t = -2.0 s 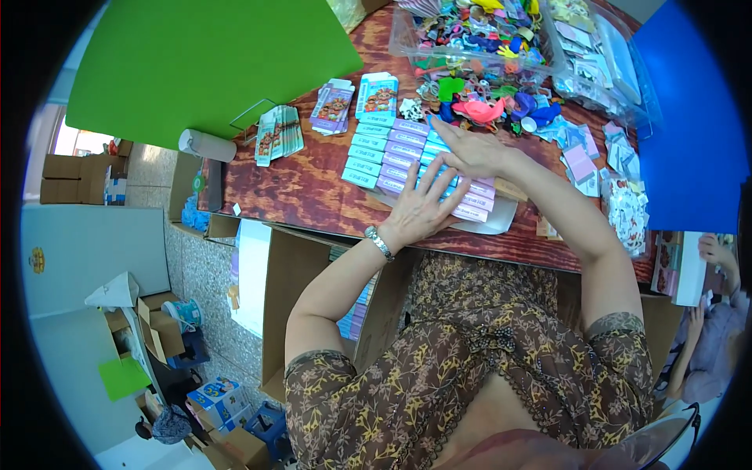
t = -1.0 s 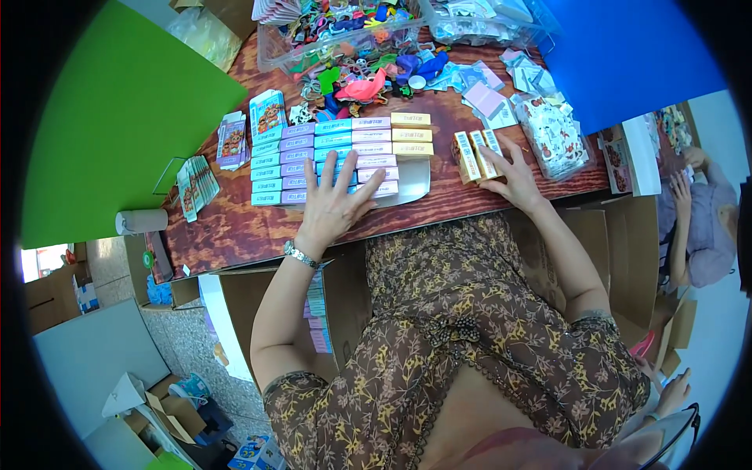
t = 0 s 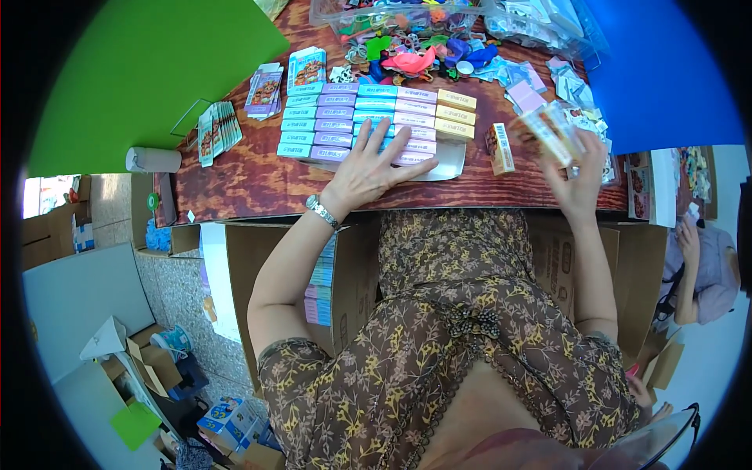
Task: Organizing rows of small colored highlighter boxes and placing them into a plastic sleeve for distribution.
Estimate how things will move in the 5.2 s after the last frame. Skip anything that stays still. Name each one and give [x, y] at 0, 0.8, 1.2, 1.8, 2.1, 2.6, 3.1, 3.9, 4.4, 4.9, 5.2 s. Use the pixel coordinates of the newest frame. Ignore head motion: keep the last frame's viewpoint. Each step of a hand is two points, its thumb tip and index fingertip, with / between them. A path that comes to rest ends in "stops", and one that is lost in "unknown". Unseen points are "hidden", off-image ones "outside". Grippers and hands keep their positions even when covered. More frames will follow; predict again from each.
pair of yellow highlighter boxes: [551, 135] [450, 161] [451, 159] [457, 158] [453, 156] [448, 155] [439, 161] [438, 162] hidden hidden hidden
left hand: [397, 163]/[437, 162] [396, 165]/[432, 158] [396, 166]/[436, 162] [412, 174]/[444, 166] [411, 175]/[441, 167] [410, 169]/[434, 155] [413, 174]/[428, 144] [412, 165]/[421, 126] [402, 167]/[407, 127] [401, 166]/[409, 135] [402, 166]/[411, 139]
right hand: [545, 158]/[574, 129] [477, 175]/[455, 152] [469, 174]/[449, 151] [466, 173]/[463, 132] [465, 174]/[454, 136] [460, 173]/[443, 134] [448, 169]/[422, 130] [445, 172]/[430, 133] [426, 167]/[416, 150] stops

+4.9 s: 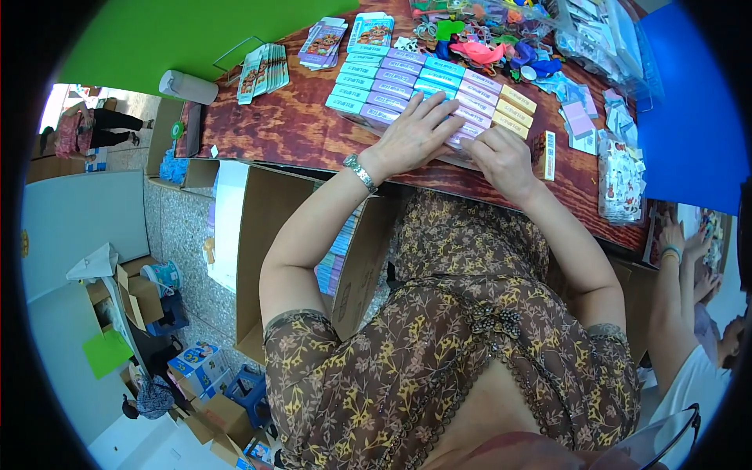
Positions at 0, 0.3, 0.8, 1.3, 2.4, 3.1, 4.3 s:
left hand: [446, 149]/[463, 120] [448, 150]/[464, 125] [448, 149]/[466, 123] [451, 150]/[466, 123] [449, 166]/[455, 155] [451, 162]/[454, 152] [452, 161]/[459, 146]

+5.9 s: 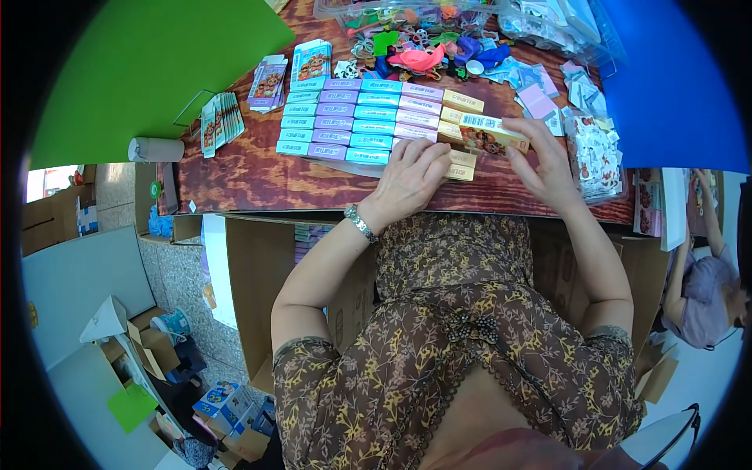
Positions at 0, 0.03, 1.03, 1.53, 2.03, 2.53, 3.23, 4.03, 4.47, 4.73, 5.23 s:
pair of yellow highlighter boxes: [462, 166] [462, 166] [457, 171] [456, 167] [455, 166] [452, 171] [449, 176] [444, 173] [461, 171] [445, 172] [445, 176]
single yellow highlighter box: [492, 134] [492, 134] [448, 143] [459, 146] [459, 148] [455, 153] [454, 156] [450, 153] [467, 151] [451, 149] [453, 154]
left hand: [437, 177]/[447, 161] [439, 178]/[449, 159] [439, 180]/[449, 160] [446, 183]/[435, 140] [448, 173]/[431, 129] [400, 140]/[342, 130] [355, 114]/[327, 99] [355, 122]/[310, 103] [370, 132]/[323, 112] [300, 162]/[280, 147] [289, 162]/[274, 151]
right hand: [511, 149]/[507, 123] [510, 150]/[506, 124] [454, 158]/[440, 124] [470, 119]/[462, 78] [443, 128]/[426, 84] [408, 119]/[388, 87] [334, 88]/[329, 84] [339, 88]/[318, 75] [360, 99]/[335, 74] [344, 77]/[314, 53] [565, 8]/[582, 5]

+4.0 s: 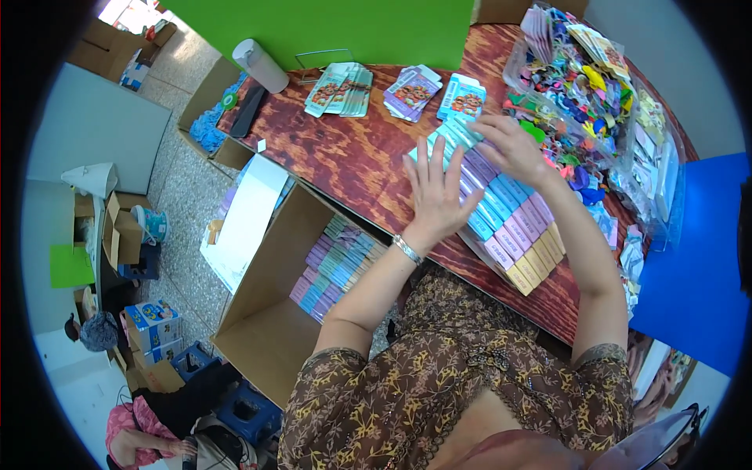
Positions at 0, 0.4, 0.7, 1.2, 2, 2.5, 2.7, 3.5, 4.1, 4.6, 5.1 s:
clear plastic sleeve: hidden hidden hidden [666, 167] [666, 167] [668, 169] [672, 187] [680, 198] [652, 177] [601, 260] [562, 295]
left hand: [480, 191]/[459, 150] [484, 205]/[462, 164] [411, 188]/[401, 163] [405, 184]/[398, 165] [438, 204]/[440, 187] [466, 216]/[468, 200] [478, 216]/[483, 200] [623, 184]/[635, 153] [609, 183]/[603, 194] [583, 166]/[584, 172] [547, 177]/[551, 181]
right hand: [483, 151]/[473, 128] [487, 169]/[481, 134] [495, 148]/[490, 111] [658, 180]/[672, 183] [655, 180]/[667, 183] [664, 178]/[666, 183] [701, 174]/[700, 181] [742, 199]/[724, 198] [621, 228]/[641, 201] [581, 269]/[592, 255] [579, 248]/[583, 185]

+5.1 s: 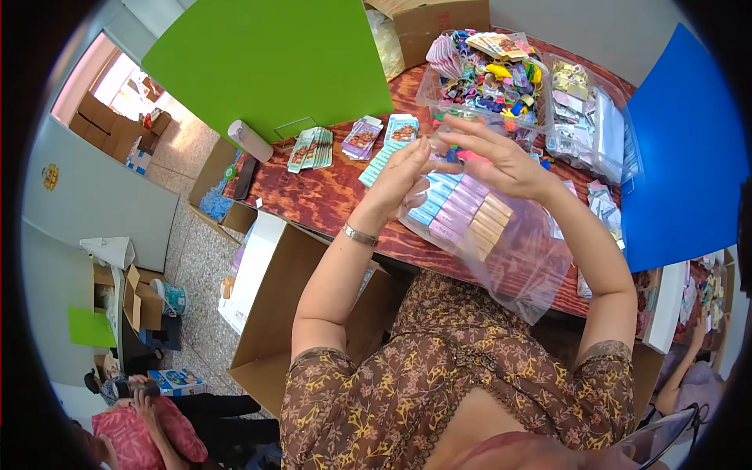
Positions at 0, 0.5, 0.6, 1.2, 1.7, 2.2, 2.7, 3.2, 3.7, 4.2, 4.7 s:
display tray of pastel highlighter boxes: [437, 197] [437, 197] [437, 197] [437, 197] [437, 197] [437, 197] [437, 197] [433, 200] [437, 202] [431, 195] [461, 240]
pair of yellow highlighter boxes: [474, 247] [474, 247] [474, 247] [474, 247] [474, 247] [474, 247] [474, 247] [477, 248] [479, 252] [466, 257] [476, 309]
single yellow highlighter box: [484, 233] [484, 233] [484, 233] [484, 233] [484, 233] [484, 233] [484, 233] [485, 232] [489, 237] [478, 242] [492, 299]
clear plastic sleeve: [499, 237] [495, 245] [493, 248] [464, 236] [441, 157] [420, 110] [374, 138] [291, 134] [357, 177] stops
left hand: [424, 142]/[440, 147] [421, 166]/[432, 175] [419, 166]/[432, 177] [389, 145]/[397, 154] [372, 101]/[375, 108] [367, 108]/[372, 96] [330, 129]/[335, 124] [256, 158]/[250, 128] [402, 216]/[391, 209] [395, 200]/[397, 191] [428, 239]/[421, 228]
right hand: [466, 176]/[446, 132] [458, 192]/[436, 182] [460, 192]/[436, 186] [480, 220]/[474, 216] [491, 181]/[465, 149] [475, 109]/[469, 102] [418, 156]/[400, 131] [439, 161]/[429, 144] [458, 166]/[444, 166] [452, 176]/[443, 163] [487, 224]/[480, 213]

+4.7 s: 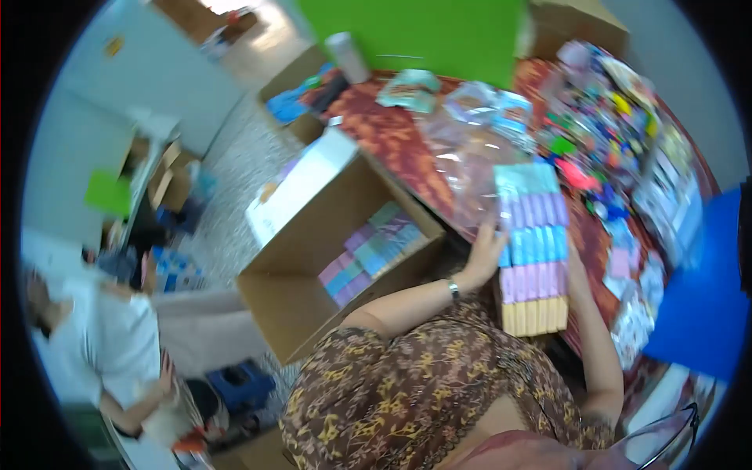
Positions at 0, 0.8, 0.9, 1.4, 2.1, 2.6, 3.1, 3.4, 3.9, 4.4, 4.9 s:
clear plastic sleeve: [466, 159] [488, 134] [491, 132] [487, 127] [498, 115] [503, 70] [541, 104] [512, 121] [502, 41] [519, 122] [514, 133]
left hand: [503, 231]/[499, 217] [466, 132]/[475, 126] [464, 141]/[474, 138] [442, 120]/[456, 117] [457, 119]/[466, 104] [477, 70]/[464, 28] [477, 133]/[475, 59] [463, 155]/[428, 78] [487, 66]/[474, 13] [490, 161]/[488, 131] [486, 177]/[490, 153]
right hand: [562, 245]/[558, 230] [512, 107]/[505, 99] [516, 102]/[507, 94] [530, 107]/[509, 90] [541, 112]/[528, 104] [559, 79]/[541, 71] [613, 113]/[612, 94] [608, 147]/[592, 113] [589, 52]/[580, 21] [553, 156]/[553, 144] [548, 182]/[544, 168]

